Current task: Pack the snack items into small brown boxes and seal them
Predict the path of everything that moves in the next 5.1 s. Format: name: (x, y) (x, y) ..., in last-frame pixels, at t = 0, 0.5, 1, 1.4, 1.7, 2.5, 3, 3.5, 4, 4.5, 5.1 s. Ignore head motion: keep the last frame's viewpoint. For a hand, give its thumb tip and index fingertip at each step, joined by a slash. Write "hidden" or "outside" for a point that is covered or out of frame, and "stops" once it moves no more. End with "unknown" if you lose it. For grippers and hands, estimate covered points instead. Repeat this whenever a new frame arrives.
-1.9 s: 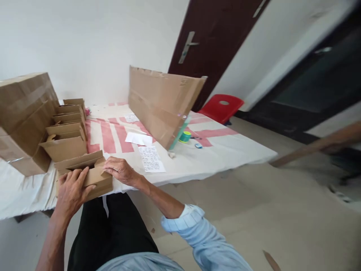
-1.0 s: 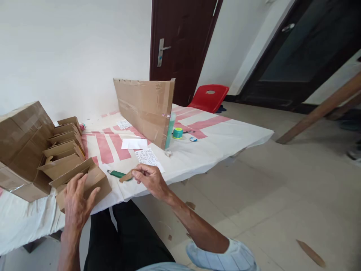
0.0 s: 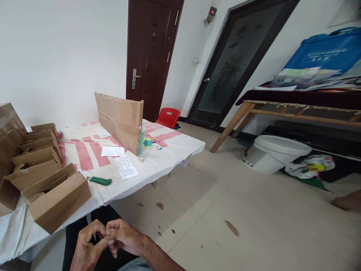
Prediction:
small open brown cardboard box: (58, 199) (58, 199) (58, 199) (58, 199) (58, 199) (60, 200) (64, 203) (66, 212) (63, 211) (68, 214) (66, 213)
strip of brown tape: (106, 236) (114, 231) hidden hidden hidden hidden hidden hidden hidden hidden hidden
left hand: (112, 235)/(106, 243) (118, 233)/(116, 237) (123, 227)/(121, 238) (118, 227)/(117, 228) (117, 228)/(114, 236) (47, 215)/(35, 202) (52, 222)/(40, 205) (43, 220)/(49, 205) (42, 219)/(44, 209) (28, 240)/(29, 211) (52, 254)/(36, 212)
right hand: (106, 232)/(108, 238) (111, 228)/(114, 236) (117, 222)/(115, 230) (113, 225)/(113, 228) (113, 223)/(111, 233) (137, 206)/(141, 214) (112, 190)/(115, 196) (82, 211)/(75, 199) (88, 211)/(88, 218) (89, 222)/(84, 221) (77, 212)/(82, 211)

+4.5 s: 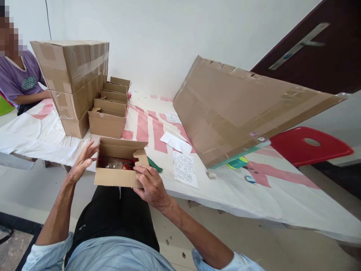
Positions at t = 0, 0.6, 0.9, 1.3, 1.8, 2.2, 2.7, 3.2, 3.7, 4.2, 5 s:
small open brown cardboard box: (120, 163) (119, 161) (120, 163) (120, 165) (122, 159) (125, 154) (130, 162) (130, 162) (130, 162) (130, 162) (130, 152)
red snack packet: (117, 164) (117, 164) (122, 167) (118, 167) (121, 157) (137, 130) (120, 141) (133, 129) (162, 91) (124, 102) (108, 130)
left hand: (92, 162)/(94, 140) (102, 182)/(97, 144) (107, 179)/(99, 144) (108, 181)/(101, 147) (107, 171)/(101, 142) (107, 161)/(102, 136) (114, 143)/(109, 133) (119, 137)/(116, 121) (123, 111)/(109, 81) (112, 109)/(106, 97) (104, 133)/(98, 129)
right hand: (135, 182)/(132, 180) (126, 167)/(130, 169) (135, 162)/(136, 165) (129, 167)/(128, 170) (129, 157)/(130, 156) (153, 131)/(152, 133) (134, 146)/(139, 124) (153, 131)/(146, 128) (216, 87)/(177, 98) (143, 99)/(135, 106) (137, 134)/(135, 127)

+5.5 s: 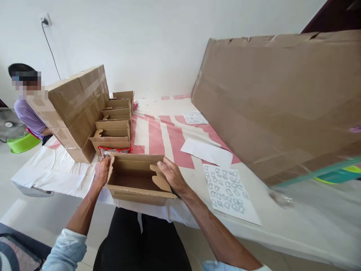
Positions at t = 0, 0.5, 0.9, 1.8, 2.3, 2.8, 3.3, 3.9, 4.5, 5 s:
small open brown cardboard box: (138, 179) (139, 180) (141, 183) (144, 180) (151, 186) (144, 187) (128, 196) (126, 199) (128, 173) (115, 145)
red snack packet: (114, 151) (117, 149) (121, 139) (122, 135) (122, 135) (122, 135) (122, 135) (122, 135) (122, 135) hidden
left hand: (110, 163)/(111, 163) (117, 155)/(114, 157) (122, 144)/(117, 146) (110, 187)/(117, 164) (136, 218)/(123, 170) (138, 223)/(121, 176) (124, 218)/(112, 179) (113, 219)/(102, 178) (107, 185)/(99, 171) (122, 161)/(121, 161)
right hand: (156, 161)/(150, 162) (158, 162)/(157, 168) (159, 161)/(153, 165) (160, 164)/(156, 165) (170, 168)/(167, 170) (169, 172)/(170, 172) (164, 181)/(162, 177) (147, 202)/(146, 181) (153, 174)/(159, 183) (132, 139)/(132, 144)

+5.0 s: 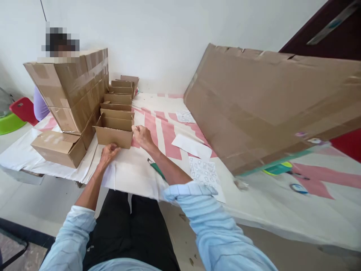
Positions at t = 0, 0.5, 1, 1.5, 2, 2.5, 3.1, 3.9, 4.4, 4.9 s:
small open brown cardboard box: (115, 131) (118, 124) (121, 118) (119, 120) (116, 129) stops
small taped brown cardboard box: (59, 148) (59, 148) (59, 148) (59, 148) (59, 148) (75, 153) (95, 160) (124, 167) (137, 169) (137, 173)
left hand: (119, 148)/(118, 148) (122, 135)/(118, 139) (123, 127)/(120, 134) (121, 133)/(119, 136) (105, 150)/(104, 145) unknown
right hand: (132, 126)/(131, 133) (161, 173)/(162, 170) (162, 172)/(163, 169) (162, 171)/(162, 170) (161, 174)/(162, 173) (160, 172)/(161, 171) (161, 172)/(162, 171) (162, 169)/(160, 165) (164, 169)/(160, 164) (166, 162)/(163, 158)

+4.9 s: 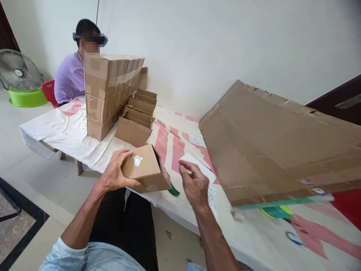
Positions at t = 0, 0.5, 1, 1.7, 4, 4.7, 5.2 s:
small taped brown cardboard box: (147, 169) (147, 171) (147, 171) (140, 164) (136, 159) (137, 161) (137, 162)
small white sticker: (137, 160) (137, 160) (141, 163) (216, 165) hidden hidden hidden
left hand: (138, 185)/(135, 153) (143, 187)/(140, 154) (144, 187)/(142, 155) (133, 177)/(129, 150) (130, 168)/(128, 142) unknown
right hand: (178, 165)/(175, 162) (143, 157)/(140, 159) (142, 157)/(141, 161) (214, 164)/(214, 168) (220, 210)/(220, 208) (231, 209)/(225, 207) (223, 209)/(219, 210)

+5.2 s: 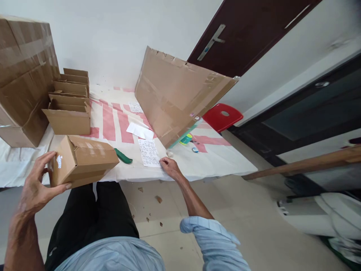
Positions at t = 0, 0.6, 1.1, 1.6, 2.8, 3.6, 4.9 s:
left hand: (70, 180)/(58, 153) (69, 179)/(57, 151) (69, 179)/(57, 151) (69, 178)/(55, 151) (70, 179)/(57, 151) (69, 179)/(57, 151) (79, 187)/(65, 157)
right hand: (161, 161)/(159, 163) (160, 162)/(159, 163) (159, 163)/(158, 163) (156, 165)/(158, 163) (160, 160)/(159, 163) (159, 162)/(160, 162) (128, 144)/(125, 144)

